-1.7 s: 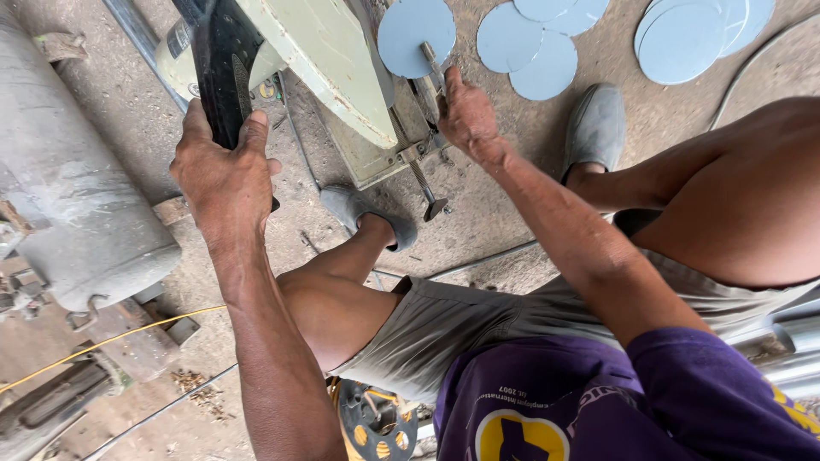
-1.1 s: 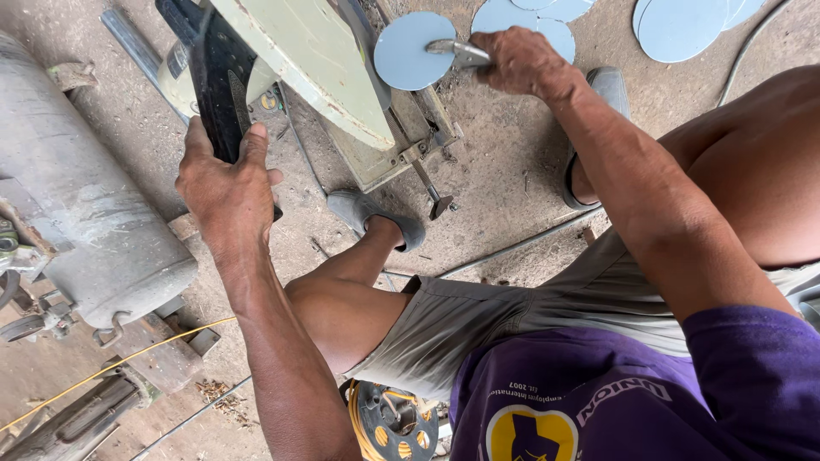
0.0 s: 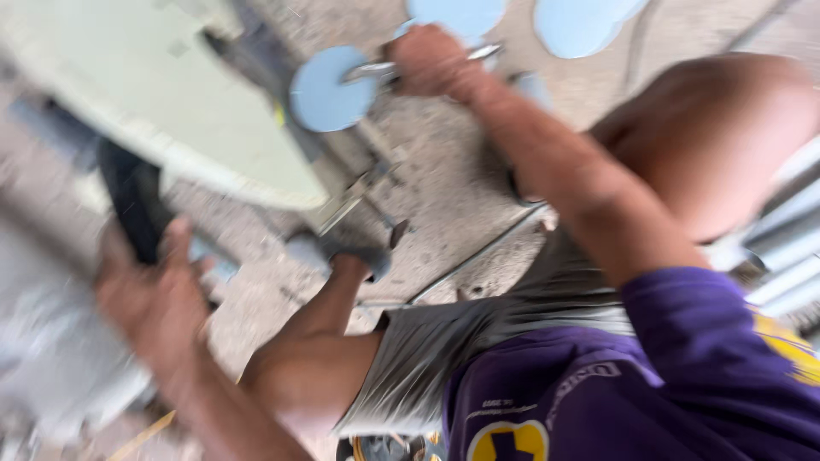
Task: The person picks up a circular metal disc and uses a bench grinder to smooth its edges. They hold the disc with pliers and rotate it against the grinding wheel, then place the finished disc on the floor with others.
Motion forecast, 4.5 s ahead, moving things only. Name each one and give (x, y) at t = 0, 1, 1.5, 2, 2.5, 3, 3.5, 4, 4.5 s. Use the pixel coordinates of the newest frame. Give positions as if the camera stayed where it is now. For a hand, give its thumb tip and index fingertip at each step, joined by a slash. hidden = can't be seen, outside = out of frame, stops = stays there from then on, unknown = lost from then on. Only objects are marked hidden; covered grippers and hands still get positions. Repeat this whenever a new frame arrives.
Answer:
light blue metal disc: (333, 88) (320, 67) (322, 80) (330, 83) (321, 77) (327, 82) (329, 77) (321, 85) (345, 89)
steel locking pliers: (384, 69) (363, 107) (380, 104) (360, 137) (358, 125) (364, 128) (363, 131) (358, 145) (378, 146)
left hand: (182, 226)/(141, 205) (188, 221)/(127, 208) (194, 219)/(126, 210) (195, 219)/(124, 216) (196, 218)/(125, 213) (194, 218)/(126, 215) (192, 217)/(132, 208) (193, 219)/(125, 216) (192, 216)/(128, 213)
right hand: (402, 87)/(400, 66) (353, 112)/(341, 97) (386, 120)/(370, 110) (348, 118)/(347, 122) (357, 135)/(354, 129) (358, 136)/(359, 133) (359, 126)/(358, 115) (367, 159)/(365, 114) (385, 150)/(381, 135)

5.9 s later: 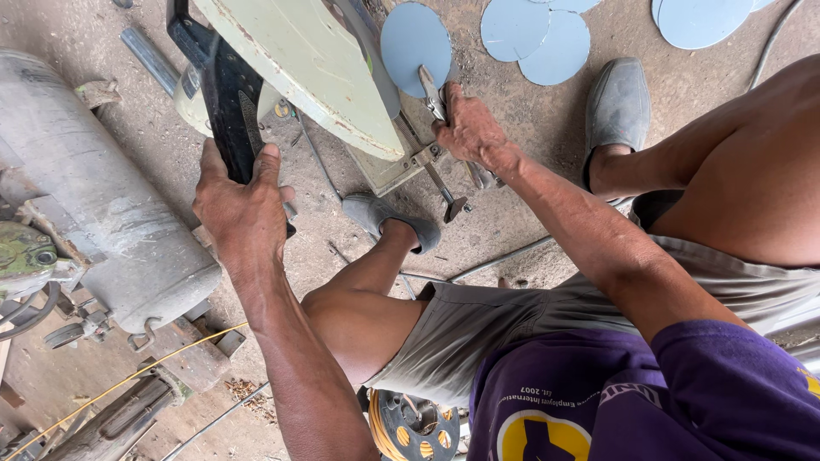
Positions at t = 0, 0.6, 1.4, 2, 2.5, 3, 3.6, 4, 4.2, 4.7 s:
light blue metal disc: (415, 49) (428, 64) (422, 69) (437, 85) (419, 51) (430, 78) (421, 43) stops
steel locking pliers: (439, 111) (482, 73) (459, 120) (478, 112) (440, 105) (482, 101) (456, 96) (454, 95) (460, 93) (453, 91)
left hand: (276, 150)/(230, 137) (275, 146)/(230, 134) (273, 145)/(240, 131) (273, 146)/(231, 131) (274, 149)/(238, 134) (275, 143)/(246, 134) (277, 146)/(240, 136) (277, 147)/(229, 134) (277, 148)/(225, 136) (275, 147)/(241, 135)
right hand: (444, 126)/(446, 102) (501, 77)/(482, 71) (449, 150)/(469, 112) (485, 134)/(492, 105) (443, 92)/(443, 107) (480, 102)/(485, 98) (458, 112)/(451, 73) stops

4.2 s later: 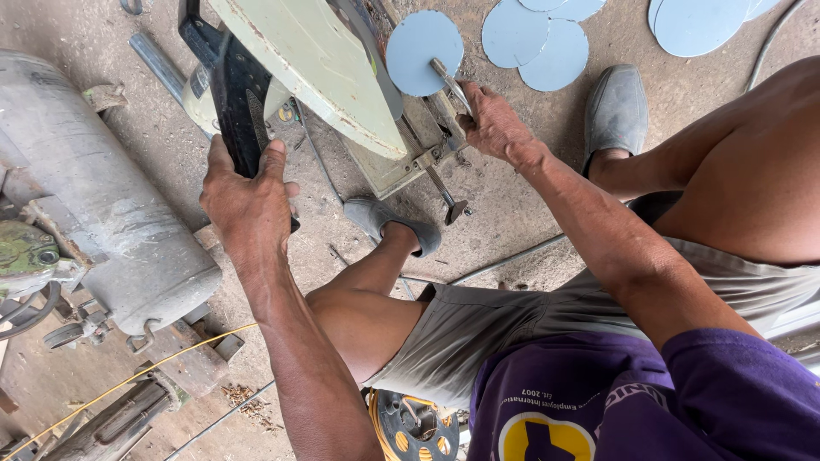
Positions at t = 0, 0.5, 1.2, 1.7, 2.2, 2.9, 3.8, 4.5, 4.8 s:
light blue metal disc: (424, 53) (421, 47) (415, 42) (430, 63) (421, 40) (439, 34) (427, 52) (408, 83) (408, 83)
steel locking pliers: (461, 99) (454, 96) (450, 92) (478, 99) (475, 73) (476, 92) (474, 97) (431, 136) (424, 138)
left hand: (282, 146)/(231, 134) (280, 145)/(247, 133) (281, 146)/(239, 134) (281, 145)/(234, 133) (299, 138)/(248, 135) (286, 140)/(233, 128) (281, 146)/(249, 134) (278, 147)/(234, 130) (279, 151)/(225, 136)
right hand: (464, 121)/(451, 84) (463, 117)/(454, 79) (459, 115)/(448, 76) (483, 120)/(471, 100) (460, 103)/(449, 82) (469, 121)/(453, 77) (466, 124)/(473, 86) (440, 154)/(421, 124) (417, 147)/(433, 119)

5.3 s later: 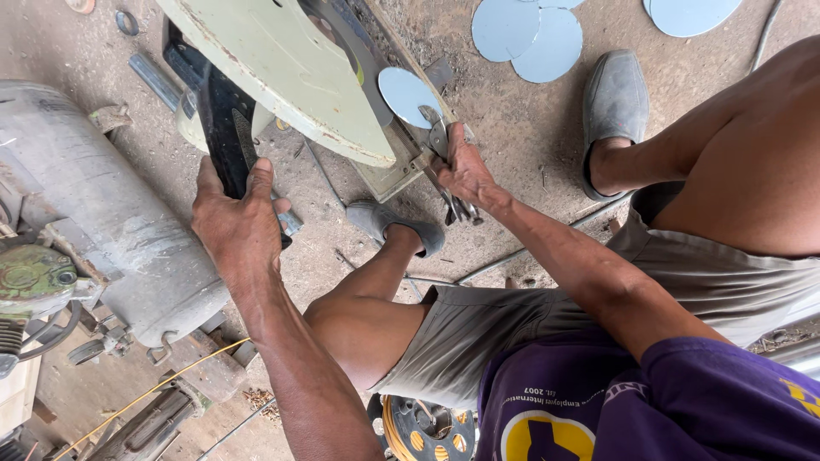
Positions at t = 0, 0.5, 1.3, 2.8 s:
light blue metal disc: (410, 97) (403, 85) (417, 96) (474, 15)
steel locking pliers: (441, 147) (427, 135) (464, 153) (515, 114)
left hand: (267, 162)/(223, 149) (270, 165)/(217, 155) (270, 157)/(246, 151) (270, 144)/(245, 150)
right hand: (437, 158)/(443, 147) (439, 114)/(430, 147) (453, 173)/(454, 141) (493, 130)/(495, 112)

